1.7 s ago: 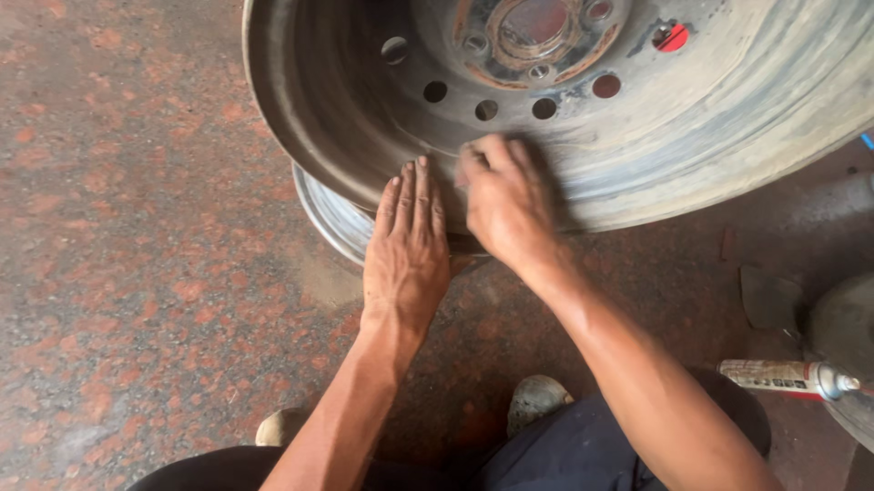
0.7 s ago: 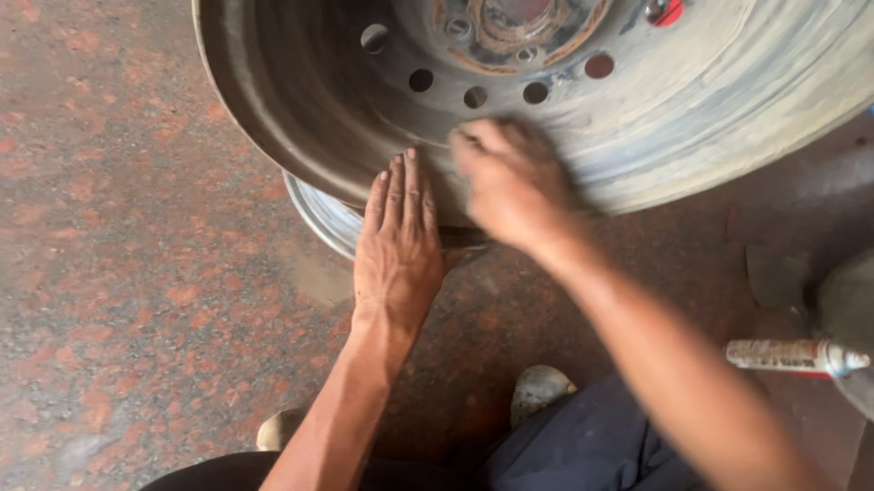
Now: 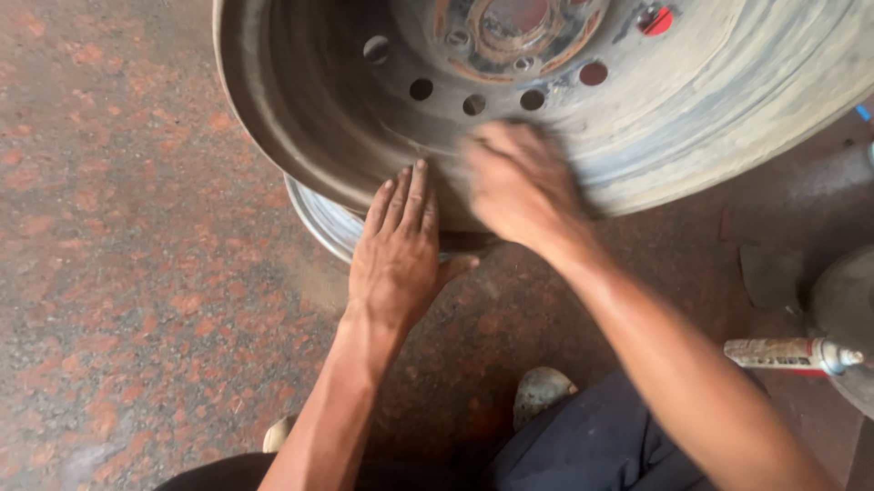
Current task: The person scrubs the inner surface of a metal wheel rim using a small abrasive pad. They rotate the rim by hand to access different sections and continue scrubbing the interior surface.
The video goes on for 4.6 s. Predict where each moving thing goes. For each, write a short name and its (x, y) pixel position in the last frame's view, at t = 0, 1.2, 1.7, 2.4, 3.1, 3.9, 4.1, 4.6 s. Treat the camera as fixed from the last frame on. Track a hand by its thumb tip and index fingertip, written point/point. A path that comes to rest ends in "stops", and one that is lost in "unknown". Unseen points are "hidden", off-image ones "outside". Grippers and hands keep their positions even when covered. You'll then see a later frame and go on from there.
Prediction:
grey steel wheel rim with rusty hub: (533, 75) (553, 68) (549, 62) (543, 77) (537, 76) (528, 79) stops
small reddish abrasive pad: hidden (457, 152) (493, 144) (532, 136) (478, 146) (419, 158) (449, 163) (439, 153)
left hand: (481, 254)/(435, 172) (284, 63)/(234, 70) (467, 217)/(429, 175) (451, 214)/(431, 178) (448, 212)/(427, 175) (444, 223)/(414, 185) stops
right hand: (478, 176)/(465, 142) (472, 179)/(456, 142) (516, 171)/(511, 132) (530, 163)/(517, 136) (537, 167)/(524, 130) (434, 176)/(422, 144) (438, 178)/(441, 148) (434, 164)/(427, 141)

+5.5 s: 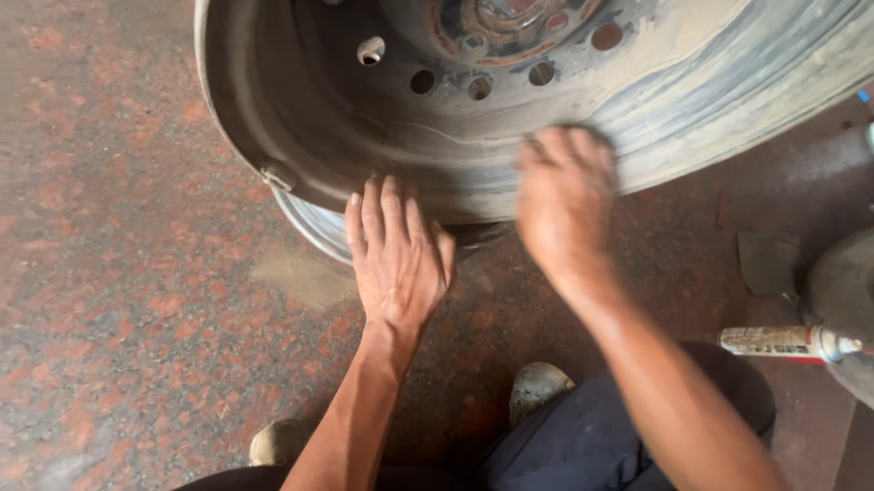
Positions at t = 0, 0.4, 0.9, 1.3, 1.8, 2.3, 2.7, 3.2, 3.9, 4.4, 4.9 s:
grey steel wheel rim with rusty hub: (526, 71) (518, 67) (495, 64) (507, 70) (507, 71) (493, 71) (467, 78) (477, 74) (482, 75) (481, 70) (482, 78)
small reddish abrasive pad: (524, 155) (531, 145) (452, 138) (444, 145) hidden hidden hidden (527, 117) (513, 111) (493, 117) (499, 116)
left hand: (431, 225)/(397, 184) (429, 224)/(395, 181) (429, 221)/(392, 183) (432, 222)/(399, 184) (461, 210)/(460, 144) (530, 167)/(485, 114) (525, 157)/(472, 118) (520, 159)/(513, 111) (501, 159)/(479, 130) (465, 165)/(487, 115) (465, 145)/(492, 114)
right hand: (517, 165)/(515, 156) (530, 149)/(529, 123) (490, 193)/(469, 131) (483, 191)/(454, 122) (514, 193)/(473, 123) (677, 177)/(764, 138) (630, 156)/(726, 132) (510, 214)/(515, 161) (459, 249)/(486, 196) (470, 246)/(479, 200) (507, 248)/(495, 201)

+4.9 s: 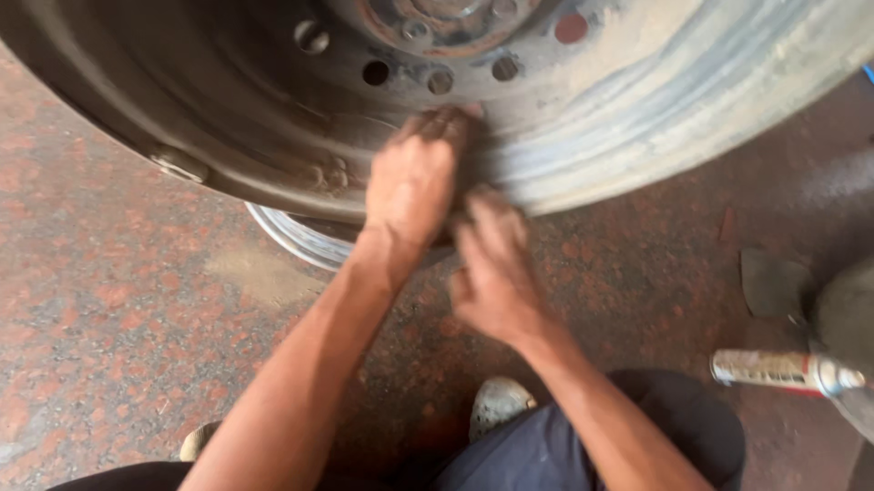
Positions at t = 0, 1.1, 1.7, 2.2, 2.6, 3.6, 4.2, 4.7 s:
grey steel wheel rim with rusty hub: (451, 71) (462, 78) (465, 55) (471, 52) (448, 41) (457, 42) (462, 56) (501, 63)
small reddish abrasive pad: (471, 113) hidden (554, 103) (496, 122) (524, 114) (602, 91) (524, 115) hidden
left hand: (434, 144)/(464, 111) (460, 132)/(479, 118) (521, 135)/(540, 111) (494, 148)/(506, 128) (503, 145)/(513, 112) (519, 141)/(536, 122) (483, 167)/(495, 149) (445, 189)/(465, 114)

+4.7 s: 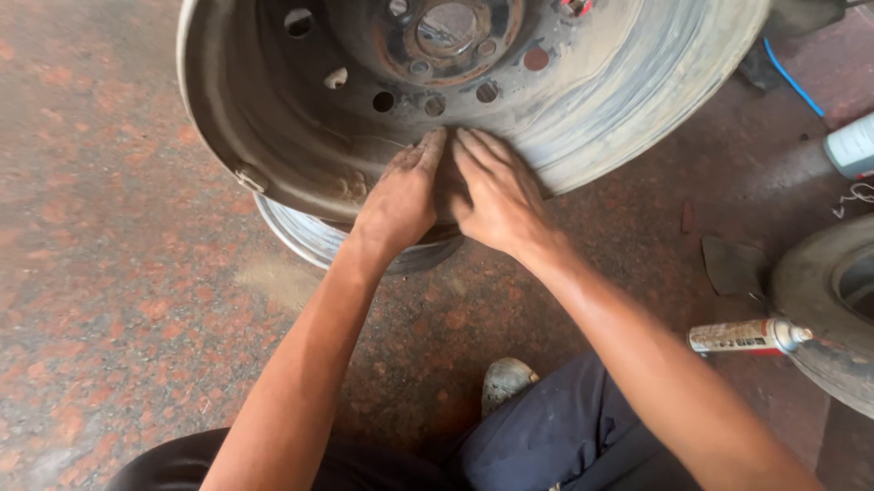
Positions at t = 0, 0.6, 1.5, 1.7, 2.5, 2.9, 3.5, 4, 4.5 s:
grey steel wheel rim with rusty hub: (464, 79) (481, 83) (472, 84) (460, 88) (464, 84) (465, 86) (473, 85) (466, 73) (478, 67)
small reddish abrasive pad: hidden hidden (429, 145) (503, 120) (452, 144) (438, 145) (396, 137) (454, 128) (412, 140)
left hand: (426, 186)/(439, 122) (415, 173)/(419, 123) (427, 240)/(395, 160) (377, 215)/(396, 159) (385, 212)/(401, 168) (387, 214)/(400, 167) (382, 219)/(402, 171) (382, 213)/(400, 173) (388, 213)/(401, 172)
right hand: (462, 188)/(464, 131) (486, 153)/(466, 120) (450, 150)/(451, 136) (487, 135)/(492, 127) (474, 143)/(473, 130) (467, 156)/(460, 142) (418, 155)/(418, 135) (458, 148)/(448, 138) (453, 162)/(452, 158)

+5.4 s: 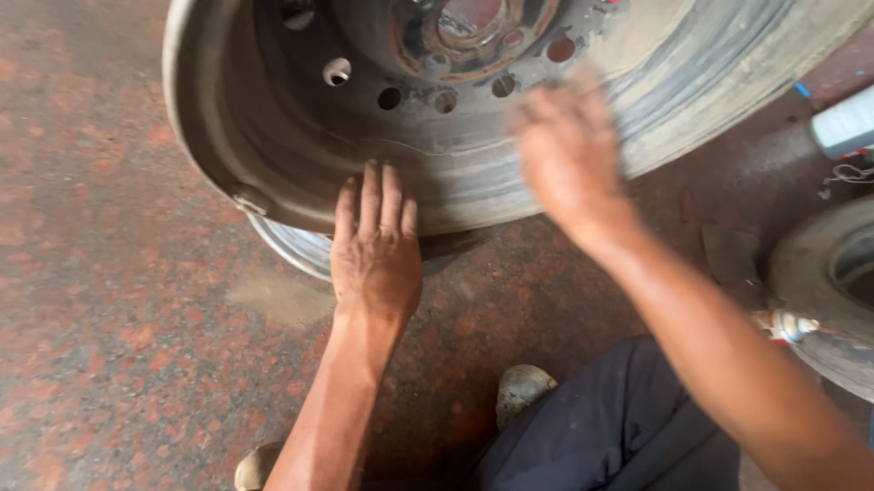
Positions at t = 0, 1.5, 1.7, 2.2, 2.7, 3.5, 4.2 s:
grey steel wheel rim with rusty hub: (492, 79) (478, 93) (475, 97) (479, 93) (465, 89) (480, 69) (502, 54)
small reddish abrasive pad: (516, 120) (451, 178) (458, 179) (383, 179) (418, 176) (481, 146) (415, 167)
left hand: (397, 239)/(410, 193) (271, 193)/(248, 163) (267, 191)/(234, 162) (258, 183)/(139, 156) (243, 182)/(160, 141) (239, 188)/(159, 151) (269, 180)/(109, 132)
right hand: (514, 140)/(499, 135) (478, 195)/(465, 181) (461, 193)/(451, 176) (416, 191)/(399, 167) (418, 198)/(407, 175) (472, 157)/(473, 152) (431, 185)/(420, 172)

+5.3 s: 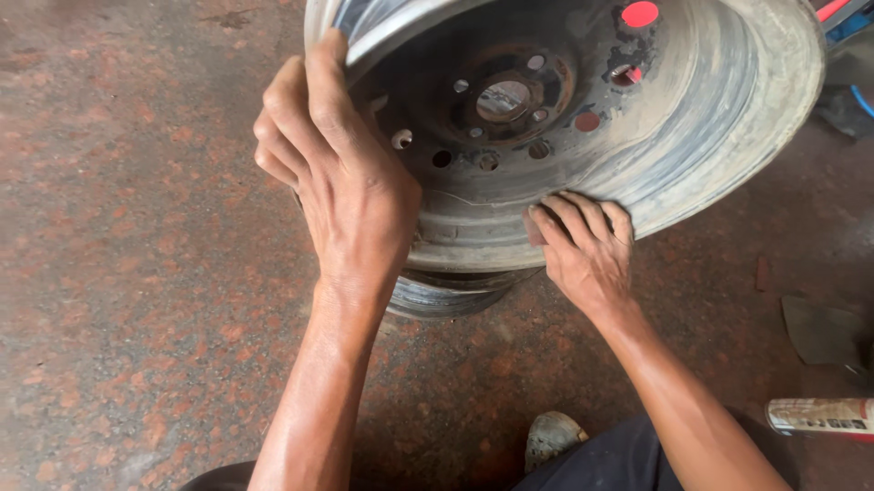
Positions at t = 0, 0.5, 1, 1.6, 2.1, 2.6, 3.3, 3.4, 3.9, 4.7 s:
grey steel wheel rim with rusty hub: (553, 109) (586, 101) (561, 103) (560, 94) (551, 107) (549, 82) (561, 106) (560, 110) (557, 114) (545, 140)
small reddish abrasive pad: (535, 226) (522, 244) (522, 247) (521, 248) (524, 257) (530, 211) (515, 205) (514, 202) (514, 199) (506, 202)
left hand: (349, 126)/(322, 59) (470, 128)/(555, 58) (501, 59)/outside (525, 77)/outside (528, 121)/outside (513, 92)/outside (392, 103)/(400, 21) (371, 126)/(330, 73) (366, 180)/(287, 143) (348, 188)/(270, 158)
right hand: (543, 230)/(536, 212) (534, 251)/(522, 222) (528, 258)/(519, 232) (527, 264)/(519, 232) (527, 272)/(523, 240) (539, 234)/(533, 198) (521, 215)/(519, 188) (520, 216)/(516, 186) (520, 218)/(518, 185) (511, 216)/(507, 183)

